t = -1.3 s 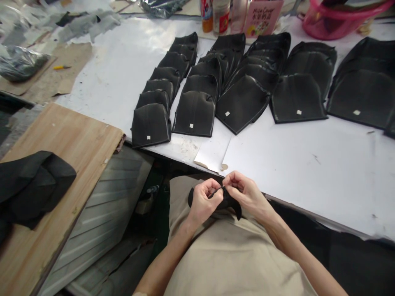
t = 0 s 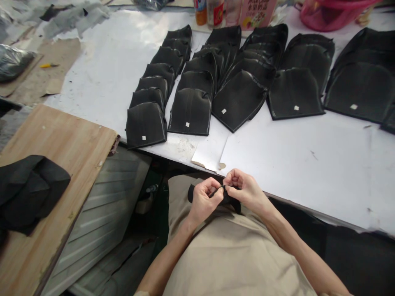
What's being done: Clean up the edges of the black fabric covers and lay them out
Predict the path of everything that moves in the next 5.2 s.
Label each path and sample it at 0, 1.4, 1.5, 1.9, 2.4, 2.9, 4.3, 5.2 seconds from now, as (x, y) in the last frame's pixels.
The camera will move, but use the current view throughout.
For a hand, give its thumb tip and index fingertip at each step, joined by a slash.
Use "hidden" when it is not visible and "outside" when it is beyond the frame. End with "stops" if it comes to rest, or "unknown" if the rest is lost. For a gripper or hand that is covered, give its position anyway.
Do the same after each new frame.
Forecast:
black fabric cover: (225, 200) (222, 200) (223, 200) (213, 193) (212, 193) (209, 192) (208, 192) (211, 188)
left hand: (222, 188)/(218, 195) (225, 192)/(221, 195) (224, 193)/(219, 196) (210, 184)/(207, 187) (203, 181)/(200, 188) (203, 183)/(201, 192) (198, 178)/(196, 187) (189, 176)/(185, 187)
right hand: (227, 189)/(227, 185) (225, 187)/(229, 190) (224, 188)/(229, 191) (224, 189)/(228, 188) (224, 183)/(228, 188) (214, 188)/(219, 189) (220, 185)/(223, 183) (231, 177)/(234, 186)

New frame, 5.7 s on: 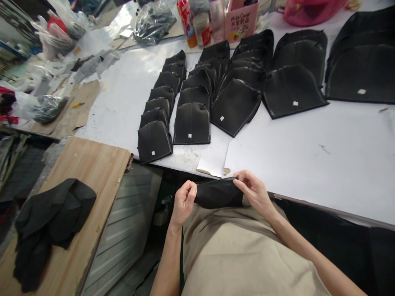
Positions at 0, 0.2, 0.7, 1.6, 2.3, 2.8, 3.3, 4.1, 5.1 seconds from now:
black fabric cover: (217, 194) (217, 194) (217, 195) (223, 200) (222, 201) (225, 196) (228, 199) (228, 202) (232, 201)
left hand: (195, 187)/(194, 196) (194, 188)/(194, 197) (195, 189)/(198, 196) (223, 187)/(221, 193) (223, 187)/(221, 193) (227, 191)/(222, 195) (227, 191)/(223, 196) (228, 191)/(227, 196) (230, 192)/(230, 197)
right hand: (235, 180)/(243, 187) (235, 180)/(241, 188) (234, 180)/(242, 187) (225, 194)/(231, 192) (226, 193)/(231, 195) (227, 190)/(229, 184) (230, 191)/(227, 183) (233, 193)/(229, 184) (234, 190)/(237, 194)

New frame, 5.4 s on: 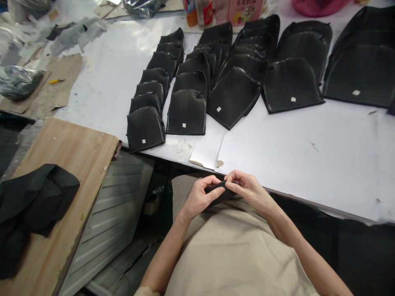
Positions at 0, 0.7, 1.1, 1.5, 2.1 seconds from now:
black fabric cover: (222, 194) (212, 195) (211, 194) (208, 196) (206, 191)
left hand: (225, 188)/(223, 190) (208, 182)/(202, 189) (204, 180)/(203, 190) (203, 180)/(202, 190) (186, 173)/(183, 183)
right hand: (226, 183)/(228, 186) (224, 188)/(228, 188) (225, 183)/(229, 187) (219, 180)/(224, 185) (231, 174)/(233, 175)

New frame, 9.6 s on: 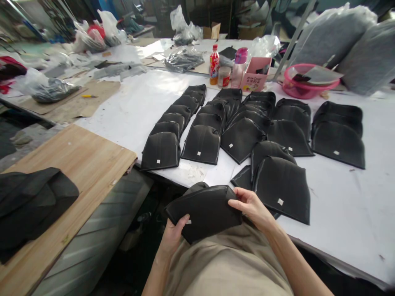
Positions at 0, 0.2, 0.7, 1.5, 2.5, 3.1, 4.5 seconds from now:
black fabric cover with white sticker: (205, 211) (206, 211) (223, 213) (220, 213) (211, 209) (214, 213) (216, 214)
left hand: (186, 212)/(183, 202) (186, 211)/(184, 201) (205, 221)/(204, 202) (194, 199)/(193, 192) (184, 198)/(187, 200) (184, 200)/(189, 204) (180, 203)/(182, 211)
right hand: (229, 202)/(229, 202) (225, 205)/(222, 202) (238, 212)/(243, 215) (233, 200)/(228, 191) (241, 241)/(233, 198) (240, 195)/(244, 200) (241, 198)/(248, 204)

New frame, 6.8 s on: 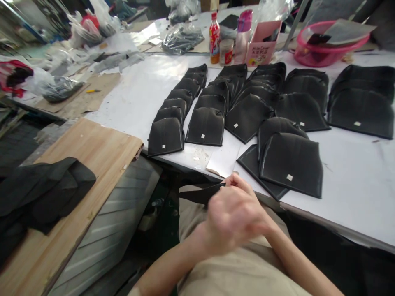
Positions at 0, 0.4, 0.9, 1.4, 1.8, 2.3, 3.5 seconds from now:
black fabric cover with white sticker: (202, 195) (218, 210) (224, 213) (225, 210) (227, 213) (232, 213) (237, 212)
left hand: (220, 188)/(212, 192) (203, 204)/(204, 210) (222, 199)/(222, 210) (225, 194)/(225, 205) (231, 199)/(228, 202) (233, 200)/(229, 203) (233, 201)/(229, 204)
right hand: (221, 188)/(228, 190) (226, 199)/(233, 201) (229, 209)/(236, 206) (231, 206)/(239, 207) (233, 207)/(238, 212) (236, 199)/(239, 199) (238, 212)/(238, 203)

